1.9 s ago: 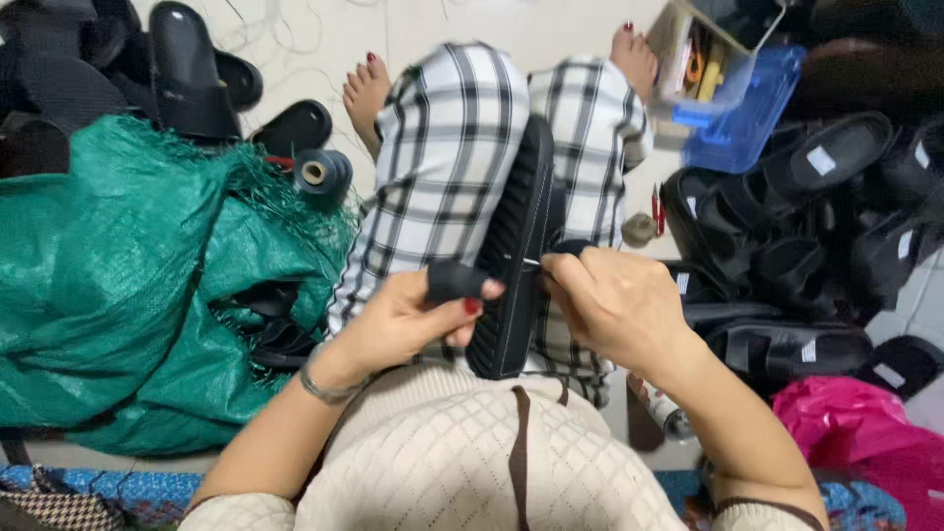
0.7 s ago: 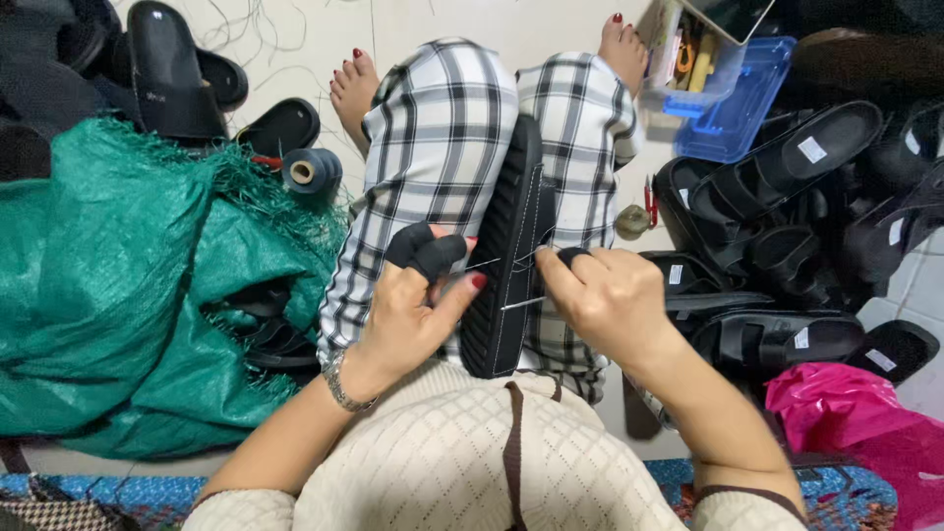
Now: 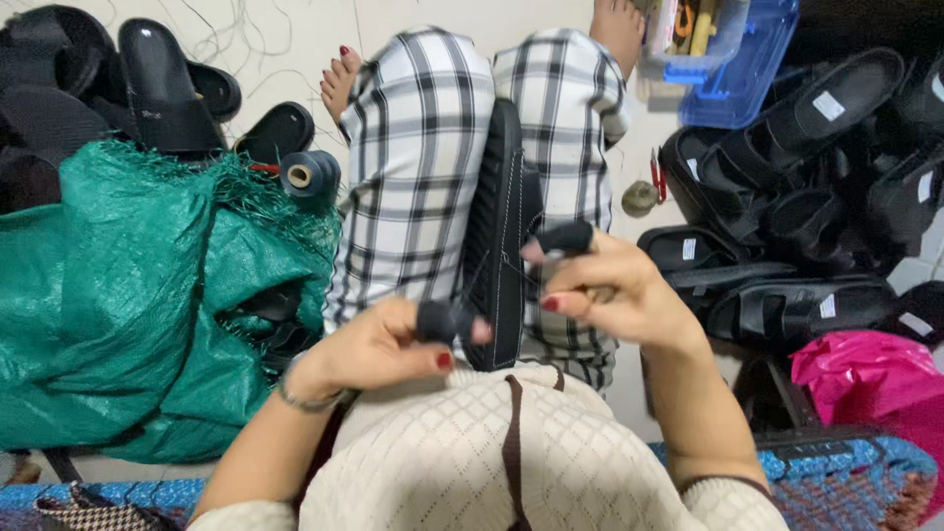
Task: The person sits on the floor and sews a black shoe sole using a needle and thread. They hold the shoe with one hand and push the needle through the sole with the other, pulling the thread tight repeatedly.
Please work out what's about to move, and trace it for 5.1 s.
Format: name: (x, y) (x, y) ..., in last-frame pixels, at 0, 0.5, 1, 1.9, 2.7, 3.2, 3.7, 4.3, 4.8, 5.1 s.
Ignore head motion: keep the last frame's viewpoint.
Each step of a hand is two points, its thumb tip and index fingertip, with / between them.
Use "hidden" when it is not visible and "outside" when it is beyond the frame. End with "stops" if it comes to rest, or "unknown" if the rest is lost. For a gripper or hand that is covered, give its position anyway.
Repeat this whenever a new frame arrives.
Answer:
sewing awl with wooden handle: (596, 292) (647, 183) (566, 253) (526, 248) (613, 274) (613, 278) (618, 277) (774, 243) (533, 272) (554, 261)
strand of sewing thread: (512, 261) (516, 243) (477, 258) (477, 250) (507, 245) (519, 244) (522, 249) (507, 252) (498, 245) (515, 254)
left hand: (469, 353)/(473, 339) (428, 329)/(403, 342) (484, 303)/(466, 163) (465, 315)/(474, 295) (457, 271)/(442, 211) (456, 265)/(452, 222) (461, 267)/(457, 226) (180, 201)/(131, 176) (438, 267)/(439, 232) (475, 276)/(436, 296)
right hand: (548, 294)/(547, 297) (604, 183)/(612, 164) (566, 273)/(525, 244) (537, 267)/(538, 259) (565, 304)/(568, 304) (593, 262)/(574, 258) (588, 238)/(588, 247) (742, 227)/(788, 168) (551, 279)/(554, 286) (556, 262)/(573, 278)

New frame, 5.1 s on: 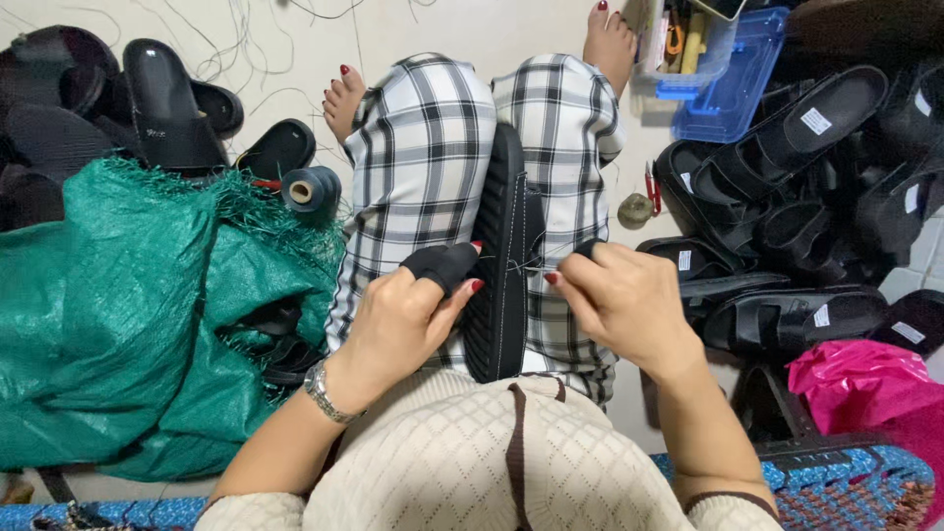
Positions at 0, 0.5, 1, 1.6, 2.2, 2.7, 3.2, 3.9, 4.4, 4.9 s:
black sandal with white stitching: (501, 252) (501, 252) (501, 252) (501, 252) (501, 252) (501, 252) (501, 252) (489, 268) (468, 255) (499, 248)
sewing awl with wooden handle: (558, 273) (618, 298) (580, 295) (601, 286) (585, 301) (586, 287) (587, 269) (527, 194) (612, 213) (570, 256)
strand of sewing thread: (519, 267) (518, 264) (521, 268) (520, 264) (525, 261) (512, 259) (518, 263) (492, 267) (478, 268) (507, 258)
left hand: (480, 289)/(442, 309) (492, 285)/(450, 302) (487, 282)/(452, 293) (468, 279)/(450, 274) (477, 287)/(455, 283) (342, 239)/(326, 217) (486, 280)/(446, 272) unknown
right hand: (560, 275)/(576, 289) (590, 282)/(591, 290) (539, 291)/(549, 303) (586, 268)/(580, 264) (576, 283)/(562, 265) (691, 260)/(683, 205) (594, 236)/(584, 249) (498, 180)/(500, 128) (607, 227)/(586, 183) (565, 267)/(526, 245)

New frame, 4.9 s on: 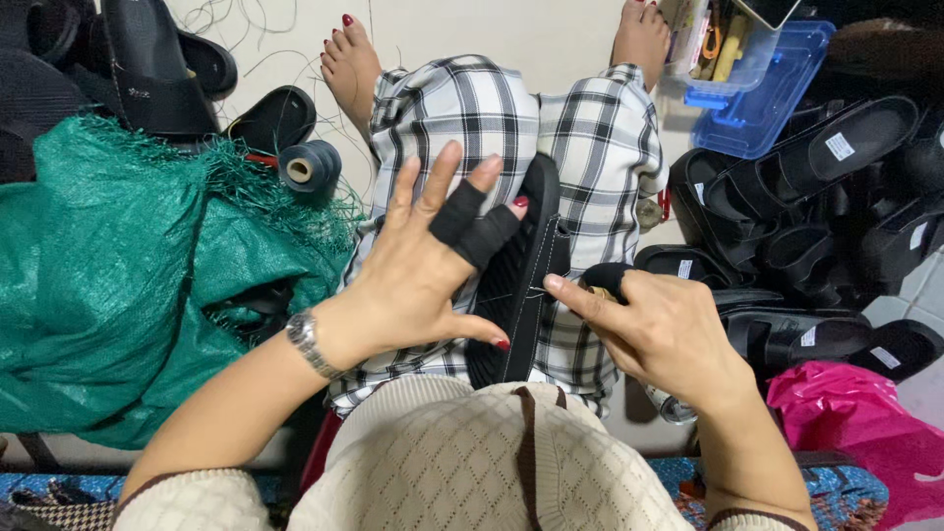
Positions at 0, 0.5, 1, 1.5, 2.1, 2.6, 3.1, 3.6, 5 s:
black sandal with white stitching: (519, 273) (522, 277) (520, 282) (517, 279) (518, 284) stops
sewing awl with wooden handle: (597, 296) (593, 306) (554, 301) (536, 296) (632, 355) (780, 344) (645, 361) (654, 268) (553, 297)
strand of sewing thread: (531, 291) (531, 291) (508, 302) (501, 287) (535, 309) (533, 299) (516, 305) (533, 300) (509, 305)
left hand: (503, 347)/(520, 204) (526, 342)/(533, 217) (494, 329)/(476, 287) (515, 336)/(498, 311) (513, 348)/(496, 270) (392, 279)/(376, 255) (479, 365)/(457, 338) (464, 368)/(424, 377) (488, 341)/(464, 327)
right hand: (589, 305)/(552, 281) (606, 333)/(553, 287) (562, 321)/(551, 292) (562, 317)/(543, 300) (580, 360)/(575, 364) (761, 287)/(754, 277) (591, 348)/(580, 353) (608, 236)/(606, 236) (566, 312)/(565, 293)

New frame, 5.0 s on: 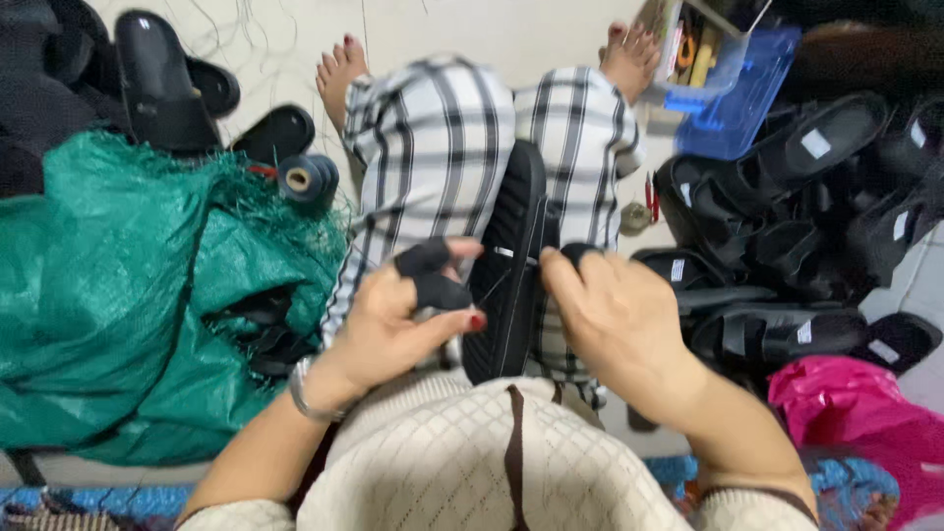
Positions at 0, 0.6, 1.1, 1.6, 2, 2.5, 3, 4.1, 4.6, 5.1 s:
sewing awl with wooden handle: (541, 263) (657, 305) (651, 294) (574, 280) (619, 270) (644, 232) (601, 269) (556, 238) (601, 280) (645, 294)
strand of sewing thread: (499, 271) (558, 268) (541, 265) (529, 254) (528, 256) (527, 260) (485, 255) (500, 256) (538, 249) (535, 254)
left hand: (479, 306)/(456, 294) (518, 298)/(485, 233) (505, 298)/(490, 236) (457, 265)/(455, 238) (381, 240)/(351, 219) (500, 296)/(452, 278) (320, 204)/(279, 166) (471, 302)/(476, 281) (519, 291)/(483, 240) (504, 296)/(491, 229)
right hand: (554, 276)/(553, 258) (659, 337)/(619, 279) (604, 317)/(607, 311) (586, 258)/(579, 245) (620, 264)/(605, 226) (604, 220)/(594, 237) (602, 264)/(575, 228) (571, 256)/(566, 244) (626, 289)/(583, 256) (597, 312)/(586, 312)

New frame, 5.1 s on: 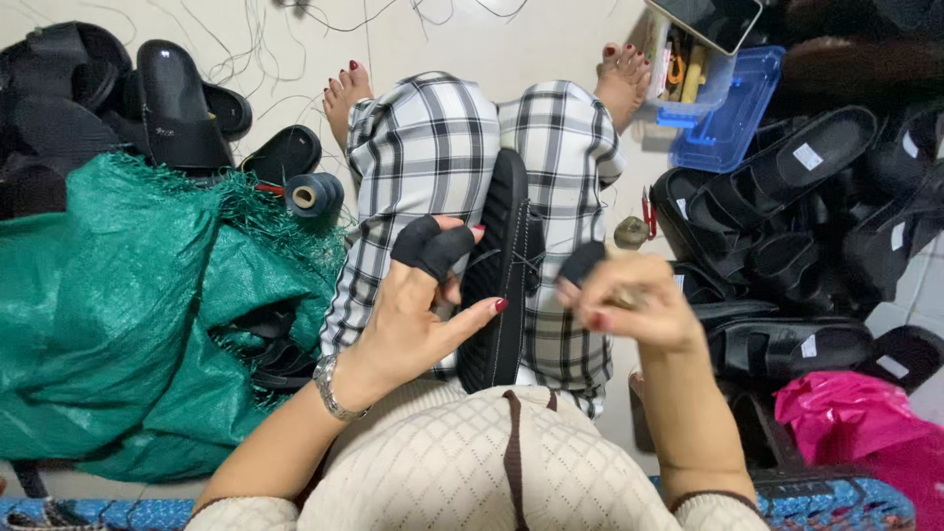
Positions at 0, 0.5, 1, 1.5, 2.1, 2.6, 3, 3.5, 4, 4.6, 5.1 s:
sewing awl with wooden handle: (625, 296) (673, 283) (620, 290) (666, 250) (937, 283) (654, 255) (643, 219) (586, 252) (568, 249) (539, 244) (641, 268)
strand of sewing thread: (521, 261) (515, 251) (497, 249) (519, 250) (524, 257) (529, 261) (525, 259) (494, 255) (515, 242) (494, 241) (524, 246)
left hand: (493, 302)/(479, 238) (364, 230)/(362, 213) (408, 246)/(397, 211) (425, 245)/(420, 214) (207, 224)/(178, 189) (488, 329)/(504, 275) (419, 345)/(427, 355) (482, 307)/(480, 162) (507, 299)/(516, 168) (491, 279)/(490, 249) (494, 294)/(453, 212)
right hand: (579, 315)/(570, 315) (638, 239)/(638, 239) (565, 317)/(558, 312) (628, 236)/(628, 238) (912, 237)/(902, 255) (607, 265)/(597, 278) (599, 189)/(602, 184) (578, 267)/(540, 238) (574, 280)/(530, 234) (552, 258)/(551, 252) (587, 283)/(612, 221)

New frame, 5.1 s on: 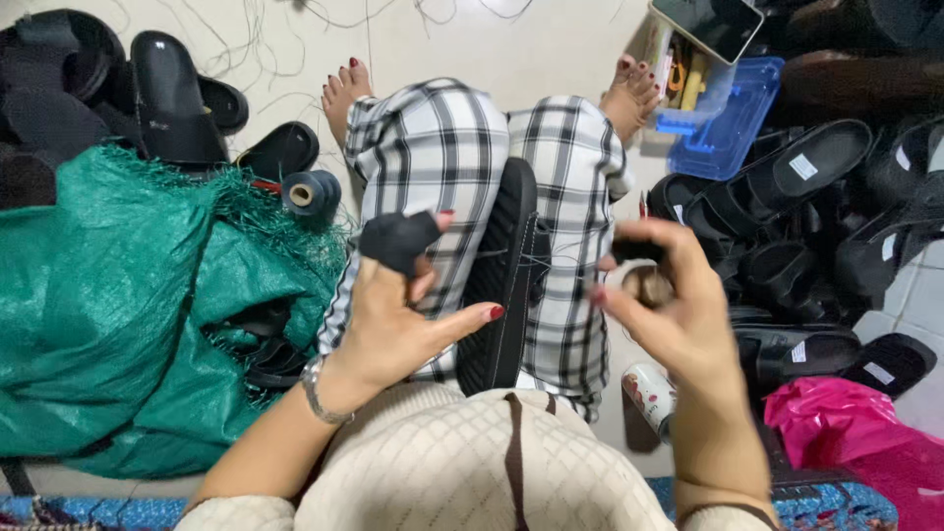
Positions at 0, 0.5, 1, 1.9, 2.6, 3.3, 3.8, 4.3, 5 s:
sewing awl with wooden handle: (642, 283) (629, 312) (597, 279) (640, 241) (592, 260) (539, 253) (539, 251) (641, 301) (583, 288)
strand of sewing thread: (527, 258) (530, 261) (516, 247) (531, 271) (504, 264) (493, 244) (496, 249) (527, 256) (522, 252)
left hand: (495, 305)/(456, 223) (517, 303)/(492, 230) (460, 257)/(446, 228) (491, 316)/(441, 321) (499, 314)/(510, 178) (513, 307)/(519, 182) (494, 281)/(491, 261) (492, 302)/(449, 218) (473, 269)/(469, 238)
right hand: (588, 296)/(614, 235) (589, 308)/(571, 316) (604, 255)/(598, 240) (586, 208)/(579, 224) (590, 279)/(549, 247) (567, 281)/(526, 244) (560, 265)/(557, 265) (583, 309)/(591, 253) (582, 266)/(570, 249)

